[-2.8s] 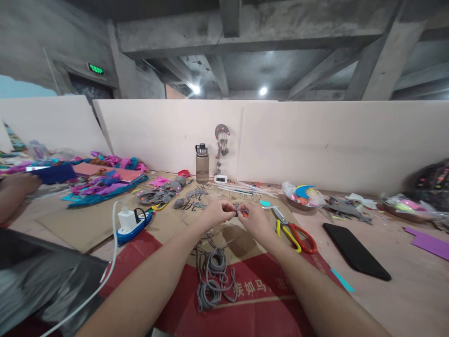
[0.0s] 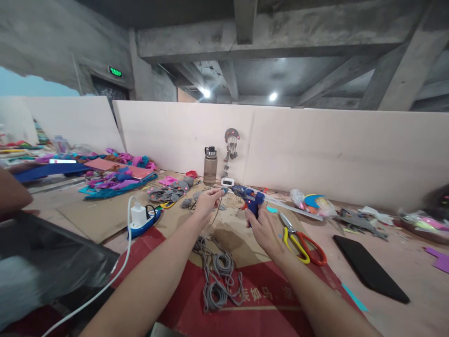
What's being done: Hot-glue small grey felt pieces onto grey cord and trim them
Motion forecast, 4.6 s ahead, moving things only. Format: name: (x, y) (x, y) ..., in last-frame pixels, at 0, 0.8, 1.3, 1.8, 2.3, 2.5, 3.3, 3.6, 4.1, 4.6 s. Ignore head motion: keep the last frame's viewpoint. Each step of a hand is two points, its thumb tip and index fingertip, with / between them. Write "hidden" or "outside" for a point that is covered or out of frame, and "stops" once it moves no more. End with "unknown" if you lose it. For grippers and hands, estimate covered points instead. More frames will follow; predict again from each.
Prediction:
blue hot glue gun: (249, 198) (247, 199) (248, 200) (248, 200) (247, 200) (247, 200) (255, 204) (252, 214) stops
small grey felt piece: (224, 191) (226, 193) (226, 192) (226, 193) (226, 192) (226, 193) (224, 191) (229, 193) (238, 203) (241, 203)
left hand: (226, 191)/(223, 194) (228, 192)/(225, 194) (228, 192)/(226, 194) (228, 193)/(226, 194) (229, 192)/(226, 194) (228, 193)/(226, 194) (227, 191)/(223, 193) (229, 196)/(228, 196) (237, 204)/(238, 204) (241, 204)/(238, 205)
right hand: (248, 209)/(247, 206) (247, 210)/(244, 202) (246, 210)/(244, 204) (247, 210)/(245, 205) (246, 211)/(244, 206) (246, 211)/(245, 206) (250, 212)/(250, 213) (255, 215)/(261, 216) (240, 206)/(245, 205) (244, 205)/(246, 209)

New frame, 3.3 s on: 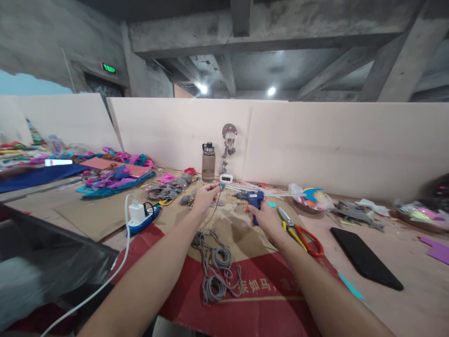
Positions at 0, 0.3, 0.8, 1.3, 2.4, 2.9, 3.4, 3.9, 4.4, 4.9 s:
blue hot glue gun: (253, 198) (250, 209) (248, 210) stops
small grey felt piece: (222, 186) (227, 189) (236, 199) (239, 198) (242, 204) hidden hidden hidden (242, 208) (241, 209)
left hand: (224, 187)/(221, 188) (227, 191)/(226, 191) (235, 199)/(236, 199) (239, 199)/(236, 200) (242, 207)/(240, 207) (234, 201)/(229, 206) (227, 198)/(223, 201) (232, 192)/(234, 204) (242, 208)/(242, 207) (239, 209)/(239, 210)
right hand: (248, 206)/(248, 208) (253, 210)/(259, 211) (237, 201)/(243, 200) (242, 200)/(244, 204) (245, 206)/(246, 209) (254, 207)/(254, 209) (253, 211)/(253, 213) (252, 207)/(253, 211) (246, 209)/(247, 212) (242, 211)/(244, 214)

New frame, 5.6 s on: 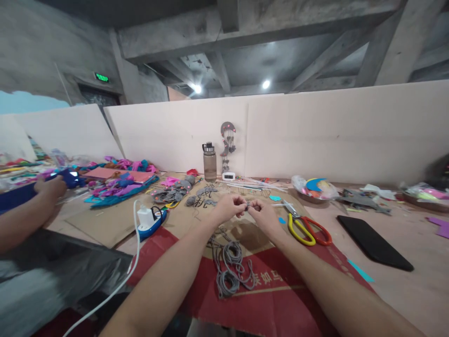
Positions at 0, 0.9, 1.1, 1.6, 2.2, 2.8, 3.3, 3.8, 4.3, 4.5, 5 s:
blue hot glue gun: (259, 210) (259, 210) (259, 210) (259, 210) (259, 210) (259, 210) (256, 208) (257, 198) (259, 187) (254, 188) (252, 191)
small grey felt piece: (246, 205) (247, 207) (247, 207) (247, 207) (245, 204) (209, 183) (220, 184) (227, 184) stops
left hand: (248, 207)/(246, 208) (251, 206)/(247, 209) (250, 207)/(247, 209) (248, 206)/(248, 206) (245, 203)/(243, 203) (210, 182)/(210, 183) (222, 183)/(220, 184) (228, 185)/(226, 185) (227, 185)/(223, 186) (227, 185)/(223, 184) (231, 186)/(227, 186)
right hand: (248, 207)/(250, 211) (248, 207)/(250, 211) (248, 207)/(250, 211) (249, 205)/(251, 210) (248, 205)/(248, 204) (227, 240)/(219, 240) (258, 212)/(265, 213) unknown

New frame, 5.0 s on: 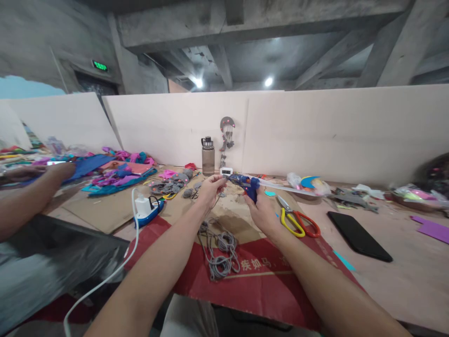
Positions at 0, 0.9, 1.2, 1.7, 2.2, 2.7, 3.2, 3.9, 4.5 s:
blue hot glue gun: (248, 183) (247, 184) (247, 184) (247, 185) (247, 184) (248, 183) (251, 200) (243, 200) (243, 200)
small grey felt piece: (226, 178) (226, 178) (225, 178) (225, 178) (225, 178) (223, 177) (227, 179) (242, 189) (243, 190)
left hand: (228, 179)/(224, 179) (229, 181)/(224, 180) (227, 179)/(223, 179) (228, 180)/(223, 179) (227, 179)/(224, 179) (226, 178)/(222, 177) (228, 184)/(227, 181) (242, 190)/(240, 189) (243, 192)/(241, 191)
right hand: (247, 195)/(248, 184) (247, 195)/(247, 186) (247, 196)/(247, 186) (247, 196)/(248, 187) (247, 196)/(248, 187) (248, 195)/(249, 185) (255, 200)/(259, 201) (243, 192)/(246, 194) (248, 190)/(245, 196)

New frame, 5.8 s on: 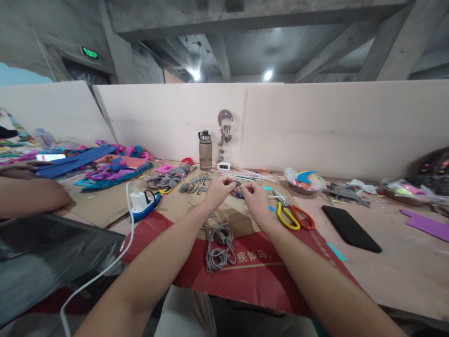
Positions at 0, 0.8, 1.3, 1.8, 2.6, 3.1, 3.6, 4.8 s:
small grey felt piece: (238, 185) (239, 191) (240, 192) (237, 189) (240, 192) (238, 194) (227, 179) (220, 169)
left hand: (237, 184)/(237, 185) (239, 188)/(238, 189) (241, 191)/(240, 190) (236, 188)/(235, 190) (239, 193)/(240, 192) (236, 196)/(237, 196) (225, 181)/(225, 182) (221, 170)/(218, 172)
right hand: (242, 186)/(242, 190) (242, 188)/(241, 189) (244, 191)/(242, 193) (240, 189)/(239, 187) (244, 192)/(244, 193) (242, 194)/(241, 194) (236, 195)/(235, 194) unknown

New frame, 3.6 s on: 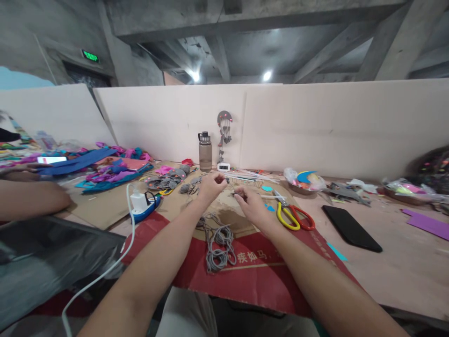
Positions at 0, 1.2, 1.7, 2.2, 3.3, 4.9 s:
small grey felt piece: (227, 180) (220, 170) (219, 171) (221, 174) (222, 174) (226, 175)
left hand: (225, 182)/(225, 182) (220, 170)/(218, 172) (220, 172)/(218, 175) (223, 173)/(221, 176) (224, 174)/(222, 177) (226, 176)/(223, 177)

